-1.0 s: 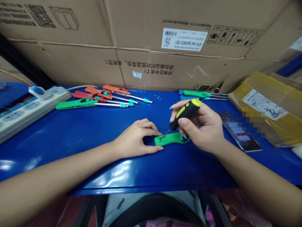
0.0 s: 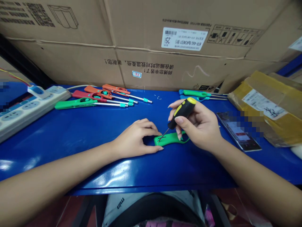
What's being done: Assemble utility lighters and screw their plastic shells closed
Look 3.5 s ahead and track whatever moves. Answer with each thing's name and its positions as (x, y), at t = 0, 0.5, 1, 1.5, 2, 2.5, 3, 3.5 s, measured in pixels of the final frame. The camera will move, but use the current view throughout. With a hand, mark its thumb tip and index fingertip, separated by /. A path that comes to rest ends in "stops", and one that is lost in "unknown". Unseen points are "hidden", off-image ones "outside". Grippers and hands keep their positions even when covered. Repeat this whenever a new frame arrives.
black and yellow screwdriver: (179, 115) (180, 116) (177, 115) (183, 120) (183, 121) (170, 123) (165, 118) (160, 114)
left hand: (163, 149)/(163, 138) (162, 149)/(163, 138) (162, 150)/(163, 138) (163, 149)/(163, 138) (163, 149)/(164, 137) (162, 148)/(161, 139) (161, 146)/(161, 138) (159, 141)/(161, 133)
right hand: (174, 120)/(172, 109) (174, 121)/(174, 111) (180, 120)/(176, 93) (180, 118)/(177, 100) (182, 121)/(181, 99) (167, 129)/(155, 113) (147, 122)/(156, 116) (157, 109)/(143, 105)

